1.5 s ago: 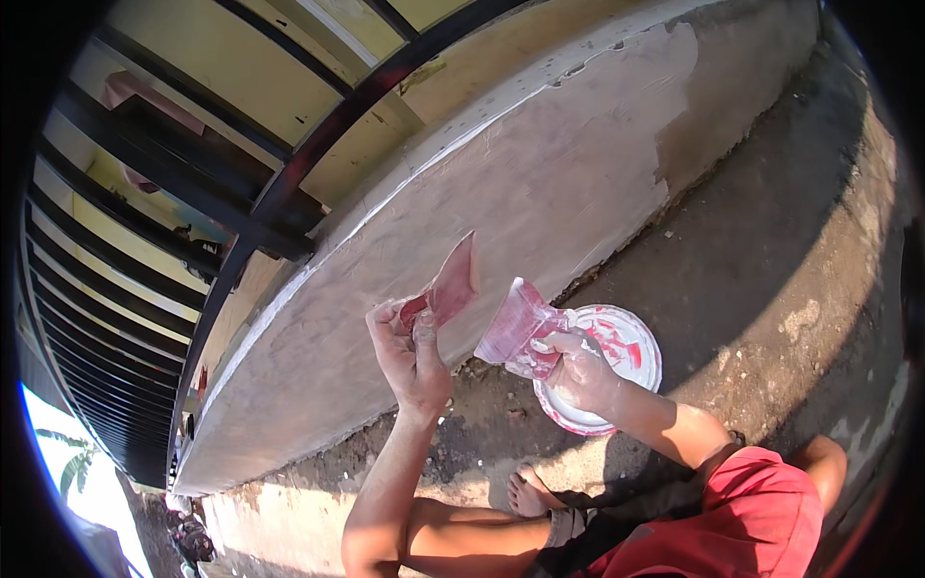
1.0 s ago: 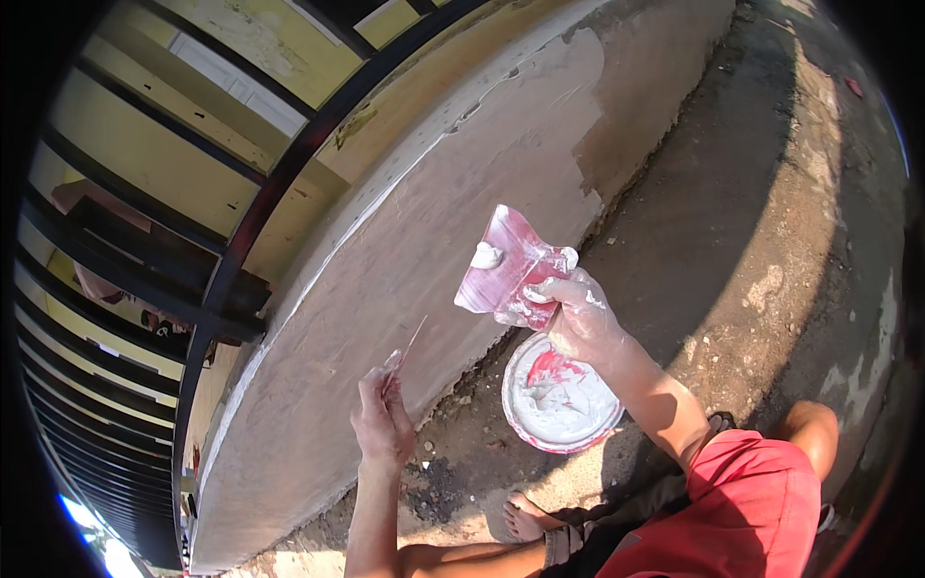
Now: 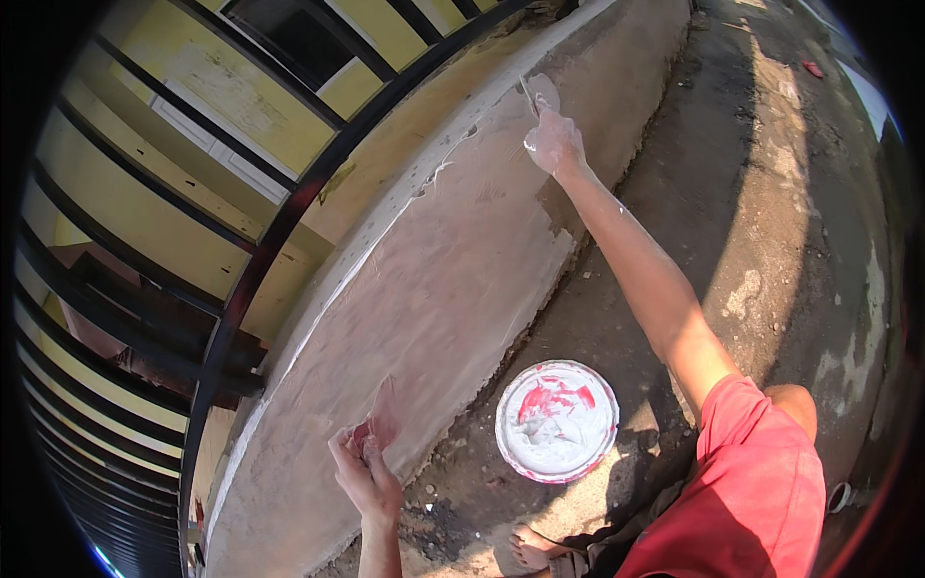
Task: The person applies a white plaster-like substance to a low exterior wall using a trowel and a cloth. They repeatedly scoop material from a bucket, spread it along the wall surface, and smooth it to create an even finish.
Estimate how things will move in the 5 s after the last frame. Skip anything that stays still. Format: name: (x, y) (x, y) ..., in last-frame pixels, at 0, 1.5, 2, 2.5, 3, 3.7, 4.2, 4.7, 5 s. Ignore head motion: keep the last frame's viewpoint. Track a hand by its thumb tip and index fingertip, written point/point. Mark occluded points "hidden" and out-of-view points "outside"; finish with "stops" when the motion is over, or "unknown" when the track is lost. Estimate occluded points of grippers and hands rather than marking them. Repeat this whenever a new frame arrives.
red plastic scraper with plaster smears: (380, 419) (423, 404) (393, 415) (393, 415) (394, 415) (398, 424) (428, 404) (382, 416) (381, 417)
pink plastic scraper with plaster-caked handle: (532, 104) (468, 377) (491, 132) (550, 125) (437, 229) (452, 414) (462, 392) (515, 110) (486, 176)
left hand: (366, 440)/(354, 429) (414, 436)/(415, 421) (380, 438)/(368, 426) (379, 437)/(366, 425) (379, 435)/(365, 425) (374, 427)/(369, 416) (421, 430)/(421, 418) (373, 442)/(359, 428) (372, 443)/(357, 431)
right hand: (537, 135)/(543, 99) (481, 382)/(458, 368) (503, 171)/(503, 123) (559, 158)/(565, 114) (449, 269)/(440, 220) (474, 437)/(442, 423) (466, 398)/(448, 388) (527, 144)/(525, 103) (505, 212)/(498, 166)

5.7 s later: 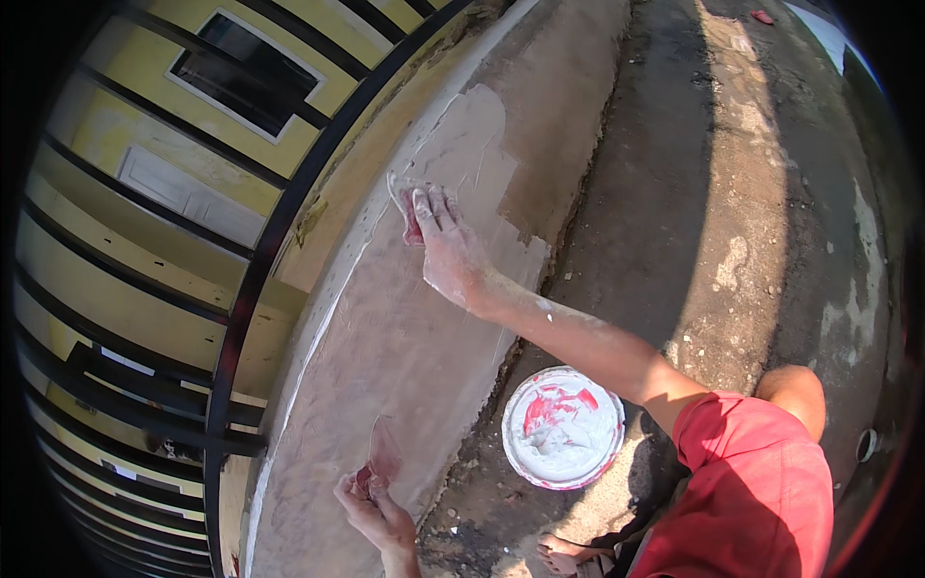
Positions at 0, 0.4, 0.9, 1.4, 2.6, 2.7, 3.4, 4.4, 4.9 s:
red plastic scraper with plaster smears: (380, 458) (402, 454) (380, 444) (396, 449) (384, 473) (389, 460) (370, 494) (358, 486) (360, 474)
pink plastic scraper with plaster-caked handle: (412, 208) (429, 380) (477, 413) (493, 274) (448, 282) (439, 337) (490, 281) (543, 186) (496, 292)
left hand: (372, 480)/(356, 473) (375, 468)/(365, 458) (361, 462)/(347, 454) (390, 474)/(379, 461) (373, 493)/(359, 486) (378, 478)/(365, 469) (360, 510)/(343, 502) (347, 503)/(328, 499) (341, 496)/(321, 486)
right hand: (436, 244)/(426, 193) (452, 407)/(425, 386) (492, 436)/(472, 426) (510, 293)/(495, 279) (463, 309)/(448, 271) (461, 361)/(437, 331) (499, 307)/(487, 276) (561, 213)/(549, 188) (523, 304)/(506, 279)

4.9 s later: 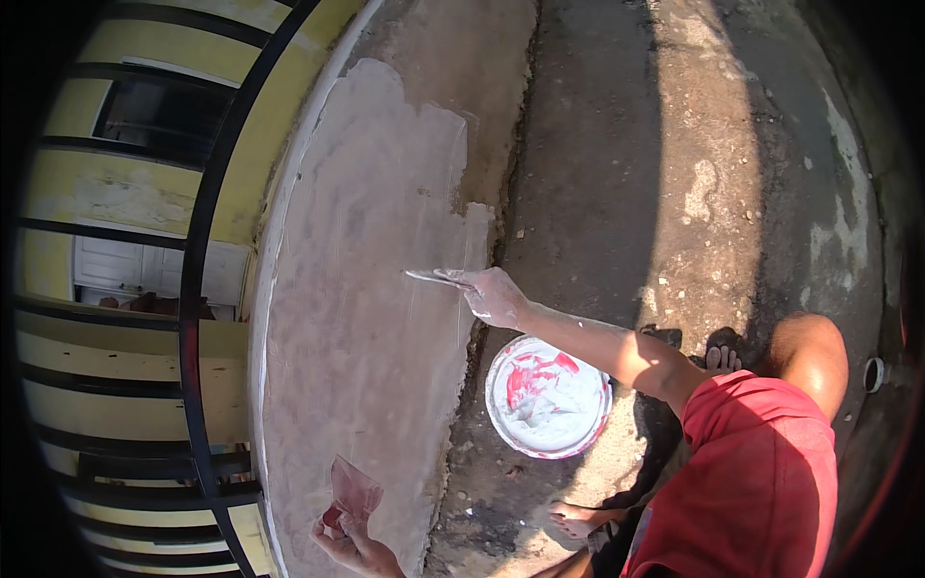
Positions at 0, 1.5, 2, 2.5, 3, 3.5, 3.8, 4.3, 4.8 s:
red plastic scraper with plaster smears: (353, 493) (353, 509) (354, 515) (357, 505) (367, 495) (392, 483) (351, 481) (382, 457) (356, 468)
pink plastic scraper with plaster-caked handle: (438, 277) (397, 369) (411, 240) (429, 117) (382, 396) (426, 472) (443, 413) (409, 420) (319, 256)
left hand: (340, 518)/(320, 512) (348, 536)/(330, 533) (348, 539)/(331, 537) (349, 530)/(331, 526) (350, 514)/(336, 509) (375, 489)/(368, 478) (338, 502)/(326, 497) (389, 490)/(374, 490) (362, 498)/(341, 494)
right hand: (471, 283)/(445, 261) (419, 388)/(392, 362) (426, 270)/(415, 235) (439, 138)/(435, 115) (407, 411)/(389, 395) (450, 471)/(411, 475) (470, 431)/(441, 419) (439, 421)/(417, 416) (348, 275)/(316, 235)

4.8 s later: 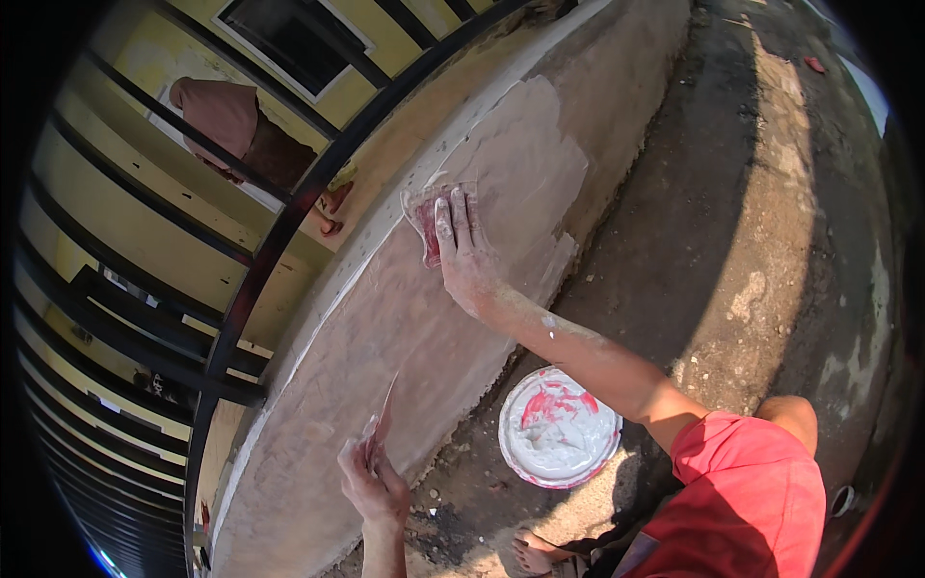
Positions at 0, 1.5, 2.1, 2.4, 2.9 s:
red plastic scraper with plaster smears: (383, 419) (358, 438) (367, 423) (378, 428) (393, 429)
pink plastic scraper with plaster-caked handle: (438, 220) (425, 220) (437, 256) (444, 340) (432, 424)
left hand: (374, 450)/(356, 438) (350, 461)/(331, 451) (350, 444)/(331, 435) (354, 442)/(339, 432) (372, 435)/(368, 422)
right hand: (452, 247)/(446, 201) (446, 255)/(433, 211) (449, 290)/(445, 248) (460, 359)/(446, 346) (456, 447)/(424, 427)

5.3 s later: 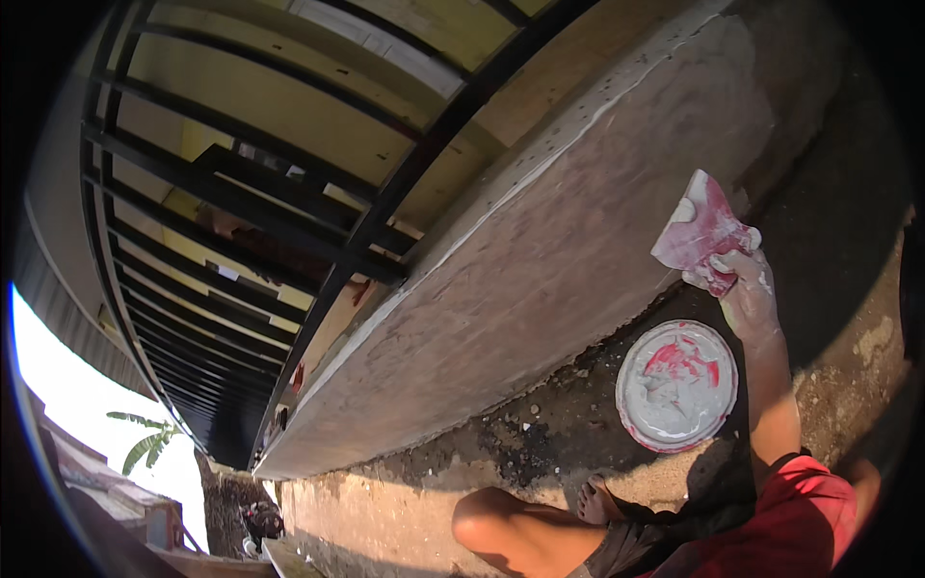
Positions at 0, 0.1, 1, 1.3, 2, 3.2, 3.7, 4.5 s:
red plastic scraper with plaster smears: hidden hidden (529, 373) (527, 366) (540, 363) (536, 373) (544, 374) (559, 372)
pink plastic scraper with plaster-caked handle: (702, 233) (705, 207) (725, 124) (737, 35) outside (752, 2) (678, 68) (590, 350)
right hand: (727, 253)/(718, 226) (729, 237)/(719, 211) (736, 151)/(741, 107) (746, 76)/(748, 44) (776, 23)/outside outside (683, 49)/(671, 45) (615, 374)/(606, 356)

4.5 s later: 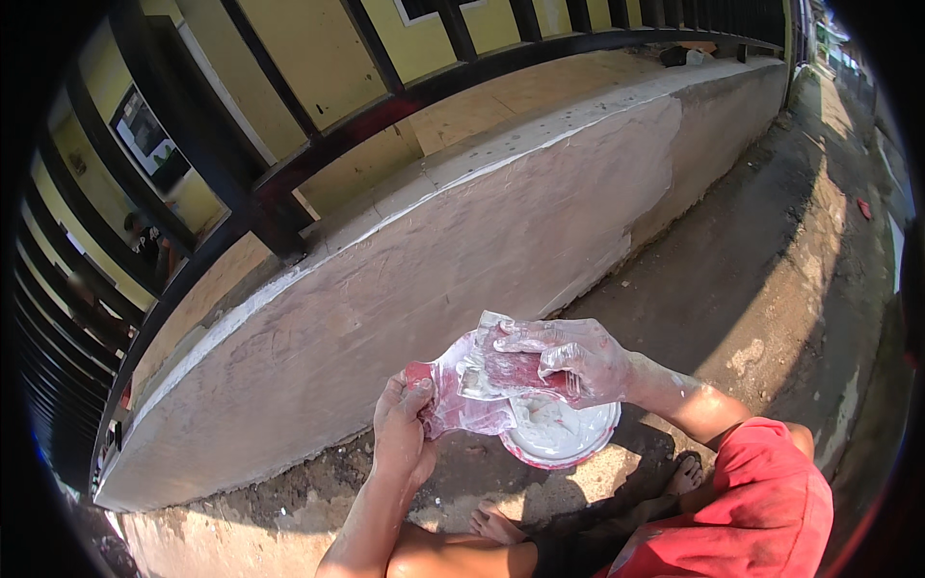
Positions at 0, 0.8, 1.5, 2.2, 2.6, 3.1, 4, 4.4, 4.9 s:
red plastic scraper with plaster smears: (462, 390) (219, 395) (504, 338) (420, 340) (387, 367) (394, 369) (385, 367) (412, 376) (419, 364)
pink plastic scraper with plaster-caked handle: (513, 358) (517, 331) (520, 338) (597, 246) (662, 137) (684, 136) (460, 252) (521, 293) (485, 362)
left hand: (424, 383)/(426, 372) (204, 419)/(200, 404) (472, 375)/(478, 363) (397, 356)/(386, 342) (364, 387)/(346, 372) (369, 388)/(349, 371) (361, 386)/(342, 374) (378, 381)/(367, 364) (385, 367)/(376, 353)
right hand: (539, 381)/(537, 361) (533, 347)/(528, 323) (516, 339)/(513, 332) (613, 252)/(602, 241) (670, 138)/(665, 134) (688, 135)/(684, 131) (473, 275)/(472, 242) (539, 304)/(523, 282) (502, 391)/(482, 366)

